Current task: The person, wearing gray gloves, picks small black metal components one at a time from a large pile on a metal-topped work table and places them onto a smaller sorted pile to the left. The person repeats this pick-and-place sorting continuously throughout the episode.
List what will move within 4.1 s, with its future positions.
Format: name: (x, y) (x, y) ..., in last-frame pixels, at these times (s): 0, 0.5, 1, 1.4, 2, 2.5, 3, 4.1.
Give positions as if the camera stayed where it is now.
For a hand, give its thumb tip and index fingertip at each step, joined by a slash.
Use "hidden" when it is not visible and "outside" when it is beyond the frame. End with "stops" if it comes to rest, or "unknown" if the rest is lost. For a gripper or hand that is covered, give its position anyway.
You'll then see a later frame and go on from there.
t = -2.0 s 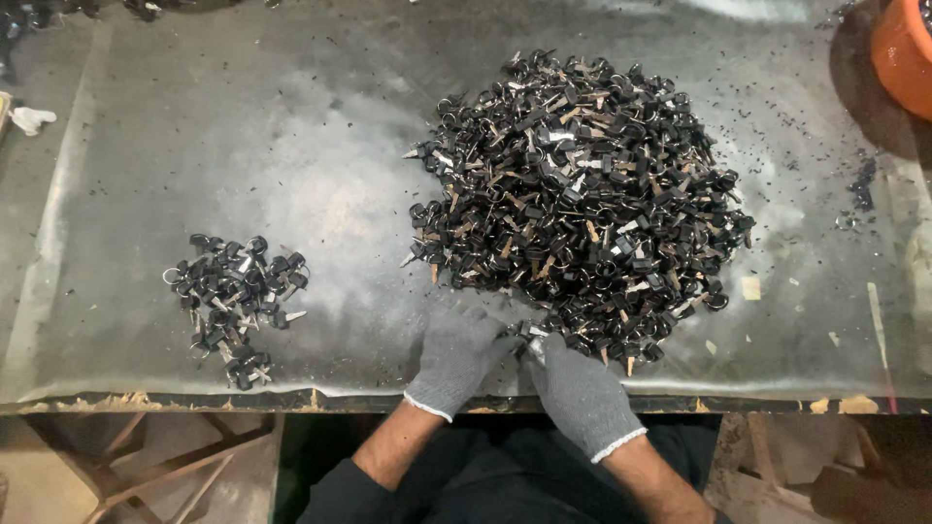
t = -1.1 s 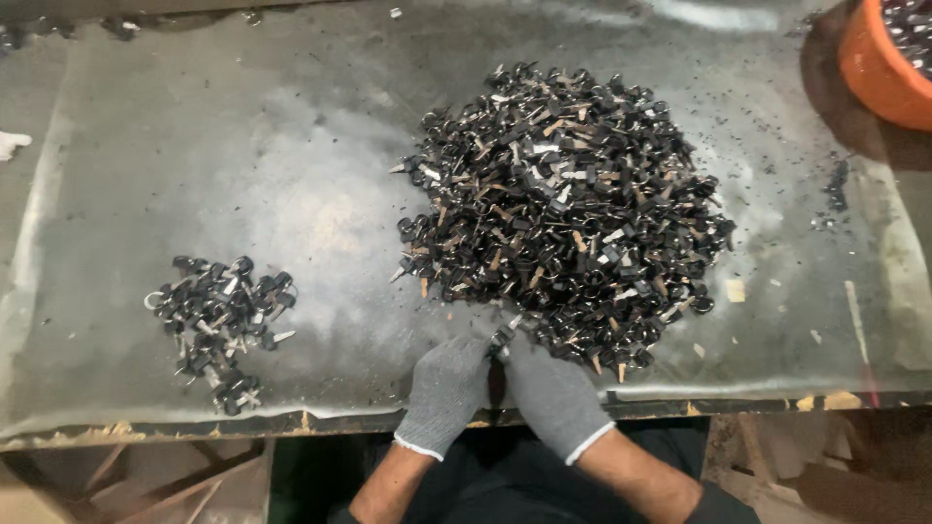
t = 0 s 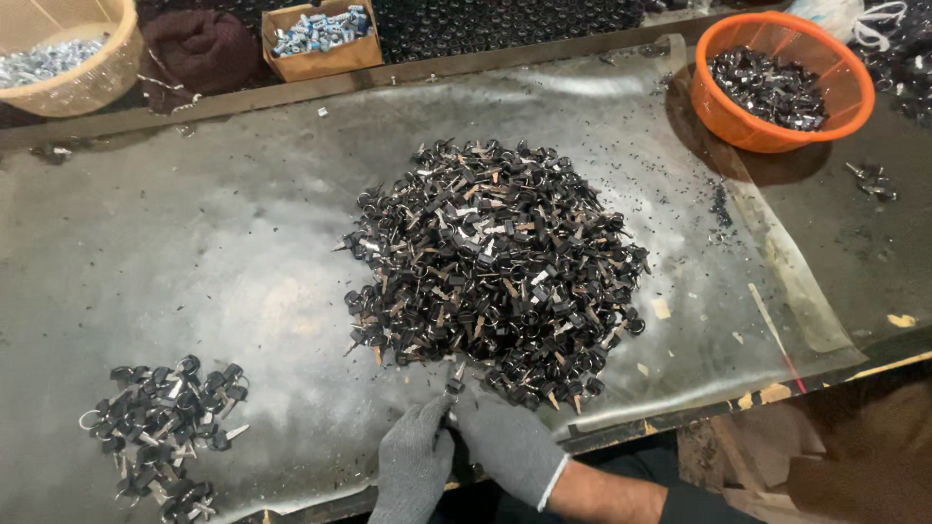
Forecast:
small metal trimming tool: (453, 415) (471, 413) (467, 414) (471, 415) (466, 415) (489, 423) (468, 412) (463, 412)
black-headed keys on a ring: (454, 386) (461, 406) (456, 407) (465, 408) hidden hidden hidden hidden
black-headed keys on a ring: hidden hidden hidden hidden (398, 353) (472, 416) (459, 395) (457, 398)
left hand: (441, 431)/(442, 396) (447, 431)/(438, 427) (447, 437)/(444, 433) (450, 435)/(449, 430) (412, 359)/(392, 348) (465, 448)/(473, 418) (443, 432)/(443, 406) (448, 425)/(444, 418)
right hand: (473, 425)/(466, 397) (489, 434)/(485, 412) (482, 432)/(463, 414) (494, 427)/(494, 408) (467, 429)/(476, 402) (485, 431)/(474, 399) (466, 436)/(475, 406) (471, 428)/(478, 410)

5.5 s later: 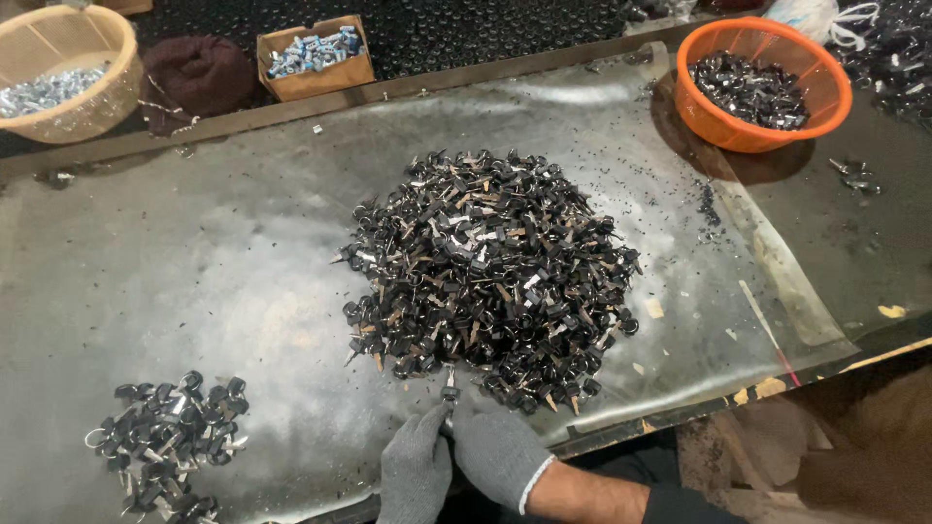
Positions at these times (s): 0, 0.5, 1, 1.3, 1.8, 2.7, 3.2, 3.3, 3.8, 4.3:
small metal trimming tool: (449, 421) (450, 420) (464, 404) (461, 409) (468, 421) (467, 414) (478, 416) (476, 426) (472, 418) (460, 414)
left hand: (437, 436)/(441, 406) (437, 434)/(441, 406) (439, 432)/(438, 409) (439, 432)/(440, 414) (441, 439)/(438, 425) (450, 442)/(444, 437) (447, 418)/(445, 414) (444, 412)/(444, 412) (438, 426)/(430, 417) (435, 427)/(433, 423)
right hand: (465, 435)/(471, 419) (466, 429)/(468, 405) (464, 425)/(476, 398) (461, 432)/(469, 416) (491, 439)/(490, 418) (472, 440)/(474, 416) (484, 433)/(477, 385) (481, 446)/(482, 410) (472, 433)/(479, 408) (460, 437)/(467, 420)

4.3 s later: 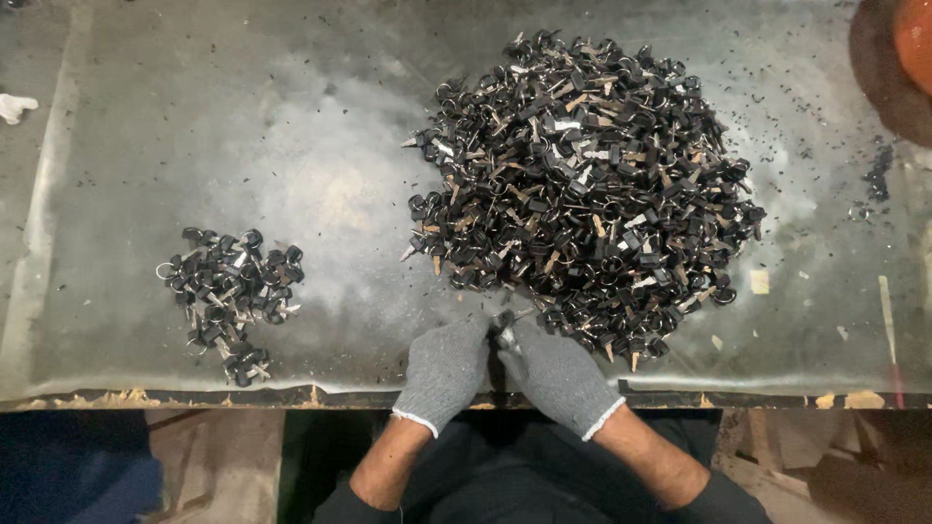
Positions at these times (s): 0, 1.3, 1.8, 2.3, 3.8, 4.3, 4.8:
small metal trimming tool: (508, 336) (507, 350) (516, 360) (519, 349) (512, 346) stops
left hand: (480, 342)/(479, 338) (485, 345)/(479, 334) (474, 344)/(474, 328) (494, 343)/(487, 326) (487, 352)/(482, 349) (495, 355)/(486, 361) (461, 298)/(436, 276)
right hand: (504, 358)/(514, 343) (513, 362)/(524, 340) (517, 384)/(530, 331) (514, 368)/(531, 327) (519, 366)/(521, 332) (522, 358)/(533, 348) (519, 360)/(533, 334)

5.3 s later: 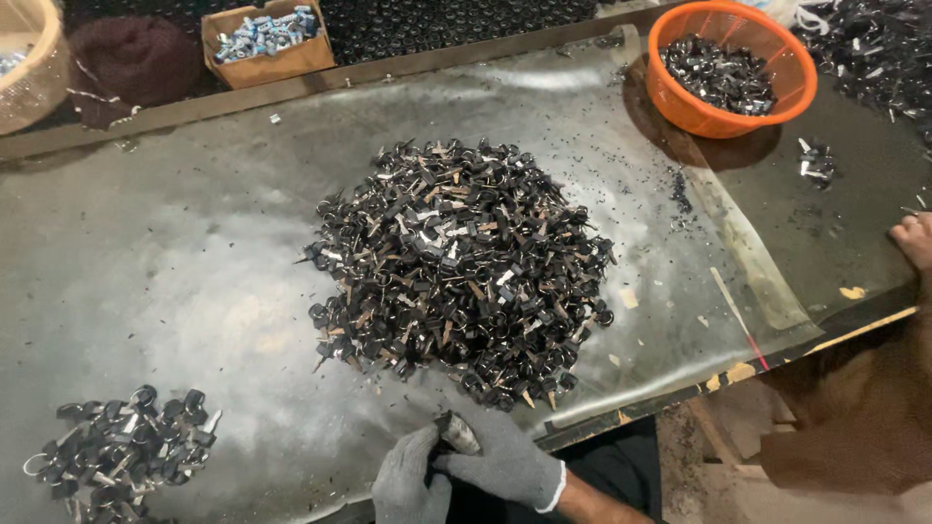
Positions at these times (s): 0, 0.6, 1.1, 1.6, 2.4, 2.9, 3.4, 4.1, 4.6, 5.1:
small metal trimming tool: (460, 434) (461, 436) (463, 421) (444, 424) (444, 416) (443, 411) (435, 416) (435, 421) (434, 424) (441, 432)
black-headed keys on a ring: (441, 426) (441, 430) (442, 429) (426, 400) (427, 401) (433, 401) (424, 403) (431, 391) (431, 397) (437, 405)
left hand: (435, 460)/(429, 424) (435, 472)/(437, 435) (447, 459)/(448, 440) (426, 432)/(424, 411) (418, 432)/(417, 421) (422, 429)/(421, 415) (423, 434)/(421, 422) (420, 443)/(420, 407) (421, 439)/(417, 420) (428, 448)/(419, 445)
right hand: (443, 465)/(436, 405) (452, 469)/(440, 430) (461, 456)/(451, 421) (450, 445)/(458, 419) (453, 431)/(443, 405) (451, 435)/(457, 415) (450, 428)/(443, 382) (449, 444)/(451, 425) (451, 438)/(446, 398) (445, 461)/(448, 447)

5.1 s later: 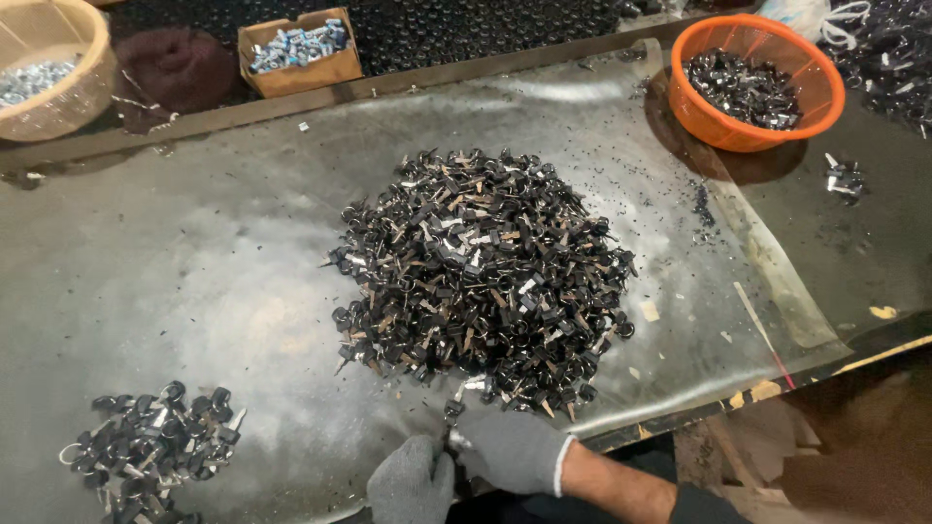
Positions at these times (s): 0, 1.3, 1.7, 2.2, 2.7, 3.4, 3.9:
small metal trimming tool: (457, 438) (459, 421) (453, 417) (456, 417) (458, 426) hidden hidden
left hand: (443, 454)/(434, 450) (441, 435)/(436, 411) (441, 435)/(439, 420) stops
right hand: (460, 467)/(464, 454) (465, 443)/(471, 427) (467, 435)/(461, 391) (473, 429)/(476, 401) (481, 448)/(470, 377) (480, 440)/(478, 422) (475, 446)/(474, 420)

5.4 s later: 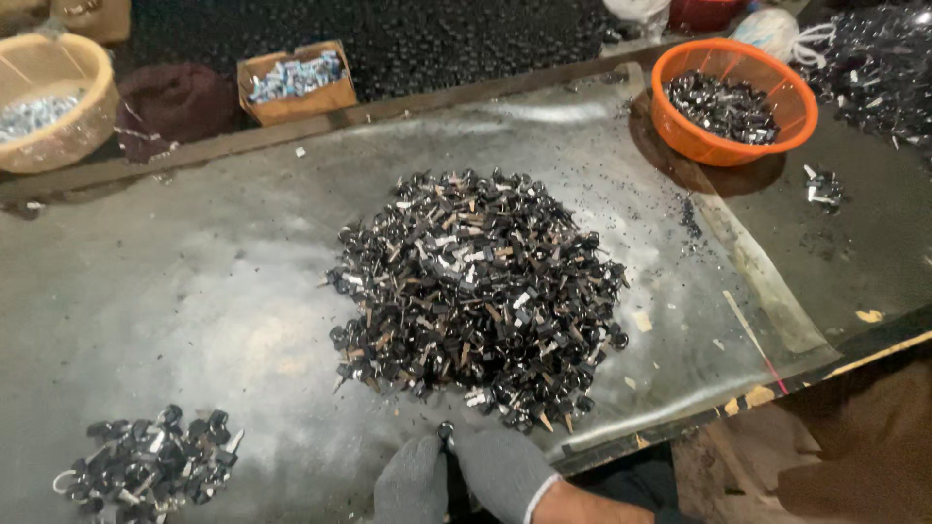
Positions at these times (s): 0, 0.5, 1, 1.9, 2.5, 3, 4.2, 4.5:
small metal trimming tool: hidden hidden hidden (450, 458) (455, 443) (462, 448) (458, 435) (491, 458)
black-headed keys on a ring: hidden hidden hidden hidden hidden hidden (422, 380) (470, 455)
left hand: (438, 457)/(436, 441) (431, 465)/(428, 423) (431, 469)/(437, 431) (438, 466)/(435, 460) (439, 478)/(440, 463) (436, 455)/(429, 446) (414, 393)/(413, 375) (458, 480)/(462, 454)
right hand: (473, 448)/(469, 434) (465, 470)/(457, 445) (471, 461)/(470, 441) (463, 476)/(466, 467) (474, 453)/(475, 442) (462, 460)/(460, 418) (464, 461)/(463, 405) (487, 480)/(465, 423)

